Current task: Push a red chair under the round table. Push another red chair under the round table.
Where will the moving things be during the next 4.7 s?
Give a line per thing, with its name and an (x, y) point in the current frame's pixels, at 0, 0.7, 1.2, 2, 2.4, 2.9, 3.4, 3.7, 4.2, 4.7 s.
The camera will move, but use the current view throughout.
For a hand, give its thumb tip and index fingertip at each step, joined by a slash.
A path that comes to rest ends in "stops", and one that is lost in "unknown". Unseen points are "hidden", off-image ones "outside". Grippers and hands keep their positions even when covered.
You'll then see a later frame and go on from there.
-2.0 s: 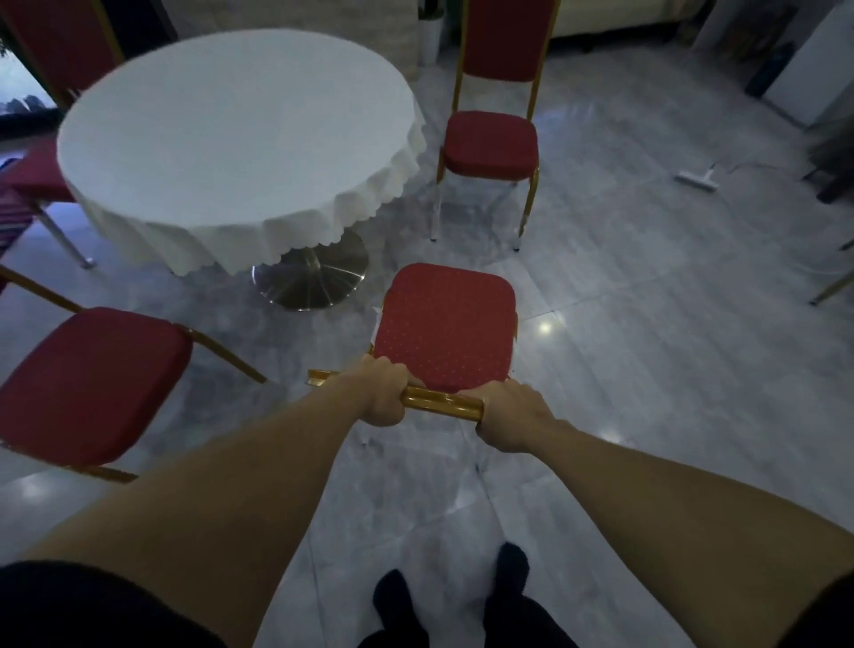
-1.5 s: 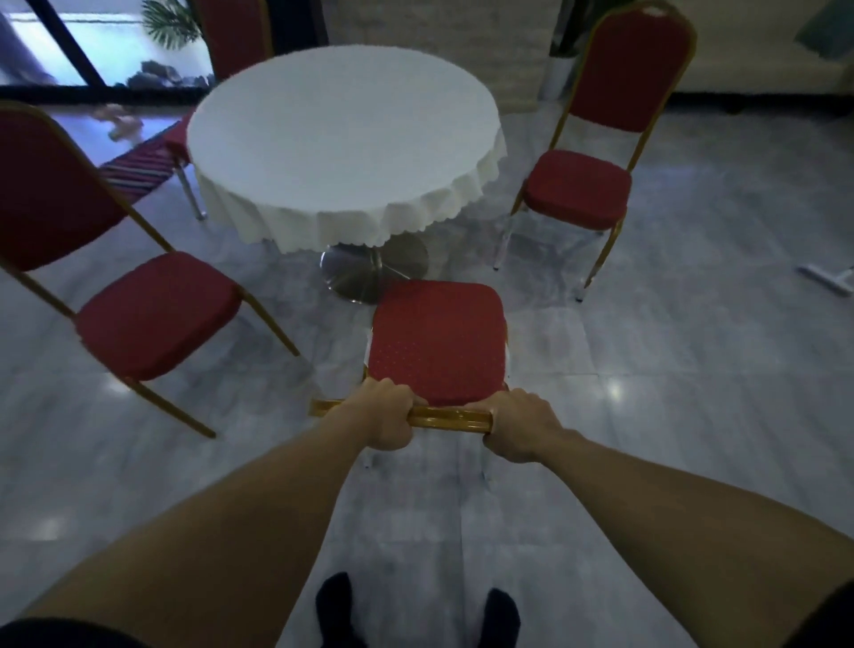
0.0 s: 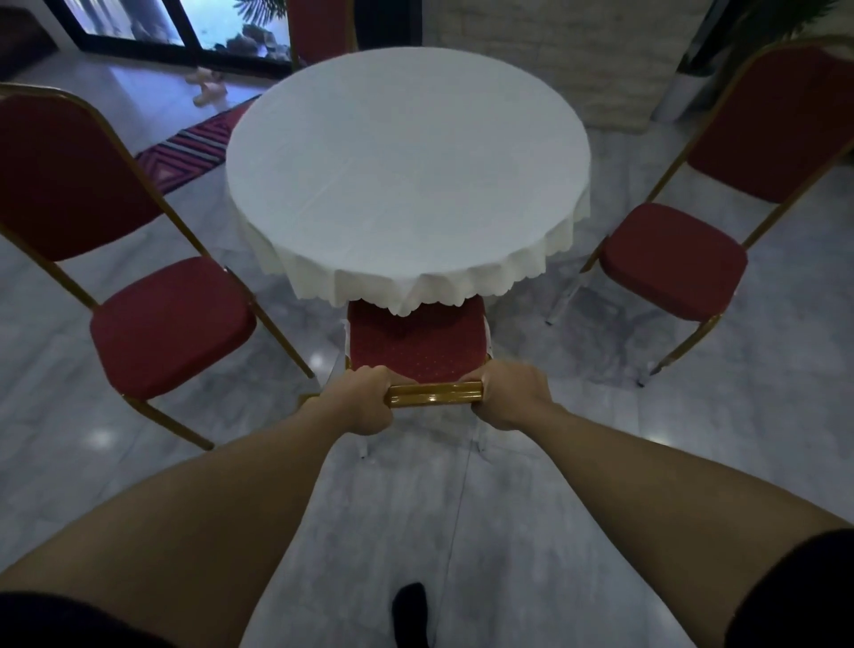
red chair with gold frame: (416, 361) (461, 356) stops
red chair with gold frame: (705, 224) (705, 224) (705, 224) (705, 224) (705, 224) (705, 224) (705, 224) (705, 224) (705, 224) (682, 223)
left hand: (378, 405)/(428, 385) (550, 323)/(502, 309) (828, 171)/(748, 155) outside outside outside outside outside outside/(852, 37) outside/(822, 76)
right hand: (479, 397)/(457, 397) (559, 332)/(562, 292) (846, 161)/(837, 156) outside outside outside outside outside outside/(839, 2) (813, 50)/(797, 65)

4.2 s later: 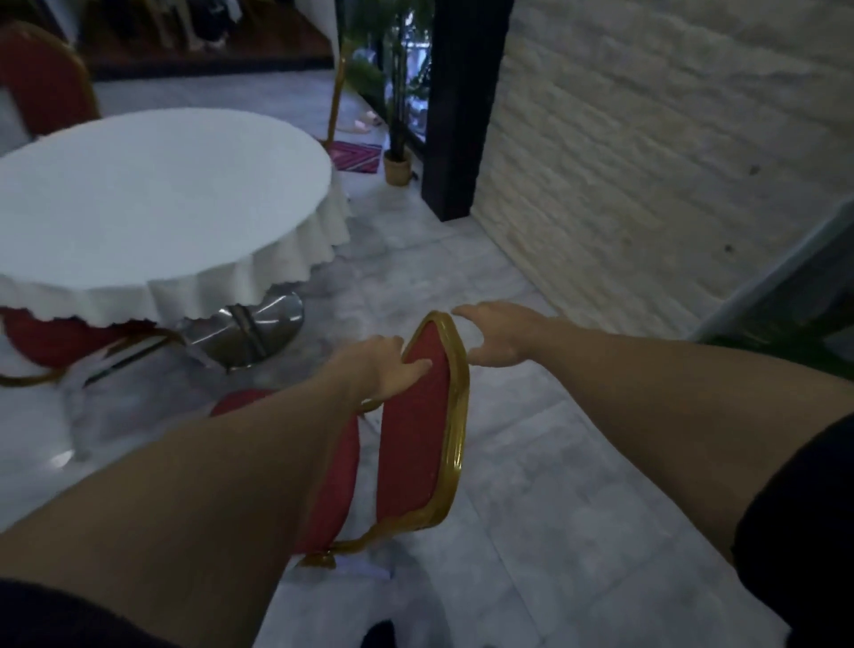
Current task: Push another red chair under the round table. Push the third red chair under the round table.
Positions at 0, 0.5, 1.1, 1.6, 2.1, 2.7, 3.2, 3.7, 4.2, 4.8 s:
red chair with gold frame: (367, 461) (334, 449) (326, 446) (314, 406) (321, 399) (298, 348) (297, 346) (290, 389) stops
left hand: (431, 359)/(397, 351) (494, 416)/(430, 392) (454, 439)/(424, 390) (359, 457)/(381, 413) (300, 455)/(334, 421) (267, 347)/(296, 330) (295, 329)/(303, 313) (320, 160)/(304, 162) (393, 85)/(374, 87) (411, 52)/(393, 63)
right hand: (465, 353)/(455, 305) (472, 359)/(429, 356) (449, 369)/(444, 374) (409, 404)/(412, 398) (372, 415)/(353, 407) (329, 324)/(310, 323) (332, 303)/(322, 294) (325, 144)/(341, 149) (399, 76)/(407, 75) (414, 48)/(419, 45)

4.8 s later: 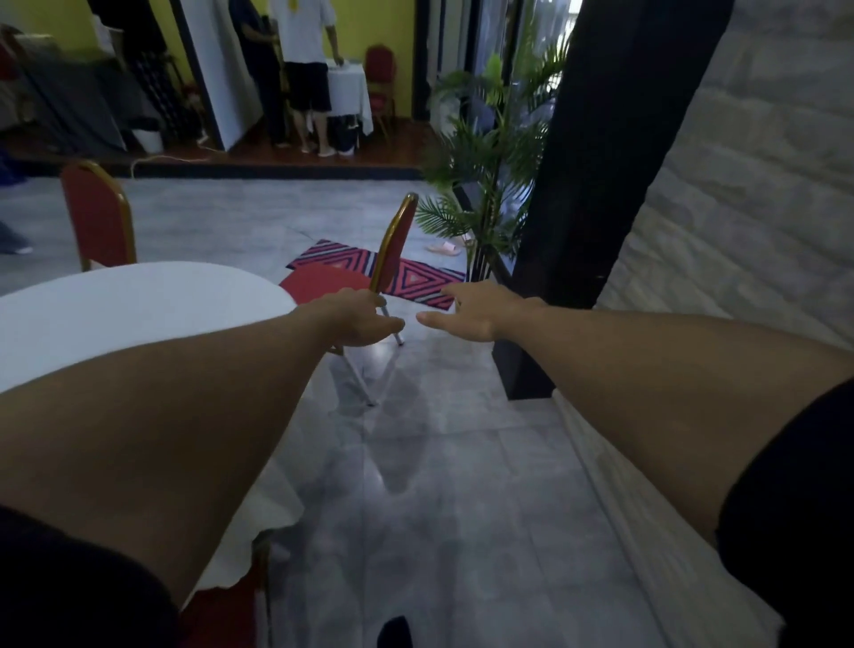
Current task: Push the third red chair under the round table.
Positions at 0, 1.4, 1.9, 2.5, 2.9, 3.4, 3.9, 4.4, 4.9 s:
red chair with gold frame: (354, 281) (354, 281) (354, 269) (334, 278) (322, 285) (309, 297) (322, 313) (303, 324) (304, 327)
left hand: (406, 321)/(382, 316) (423, 185)/(403, 185) (412, 215)/(398, 213) (389, 220)/(387, 219) (382, 219)/(374, 216) (375, 210)/(359, 210) (379, 209)/(365, 213) (357, 219)/(341, 221) (352, 215)/(328, 230)
right hand: (415, 314)/(446, 284) (422, 181)/(422, 177) (419, 205)/(404, 188) (397, 207)/(396, 215) (381, 204)/(380, 212) (357, 201)/(354, 207) (346, 201)/(346, 208) (322, 208)/(323, 218) (320, 207)/(317, 214)

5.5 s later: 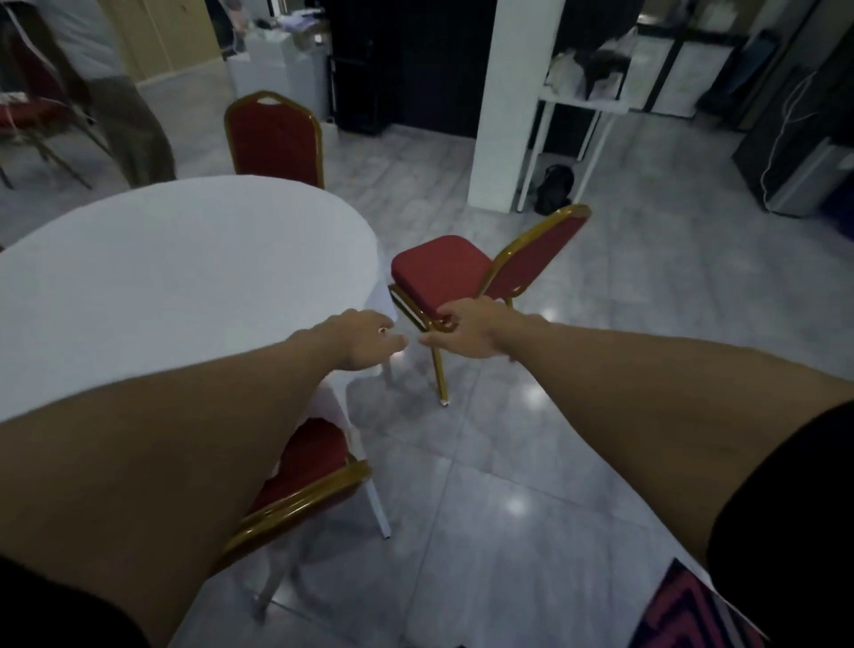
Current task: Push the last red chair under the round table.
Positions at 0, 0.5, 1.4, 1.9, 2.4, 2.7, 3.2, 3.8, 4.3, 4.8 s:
red chair with gold frame: (474, 270) (474, 270) (474, 270) (473, 269) (468, 274) (463, 275) (456, 288) (466, 291) (434, 293) (418, 297)
left hand: (411, 335)/(392, 320) (518, 258)/(493, 247) (579, 209)/(545, 198) (549, 239)/(540, 237) (538, 239)/(535, 235) (555, 236)/(545, 230) (566, 230)/(552, 226) (576, 213)/(557, 212) (528, 215)/(511, 214) (502, 217)/(492, 213)
right hand: (413, 336)/(441, 306) (520, 258)/(533, 248) (593, 202)/(588, 178) (568, 226)/(549, 210) (565, 225)/(547, 233) (570, 216)/(551, 225) (561, 207)/(548, 220) (553, 191)/(554, 202) (508, 191)/(510, 202) (486, 195)/(482, 207)

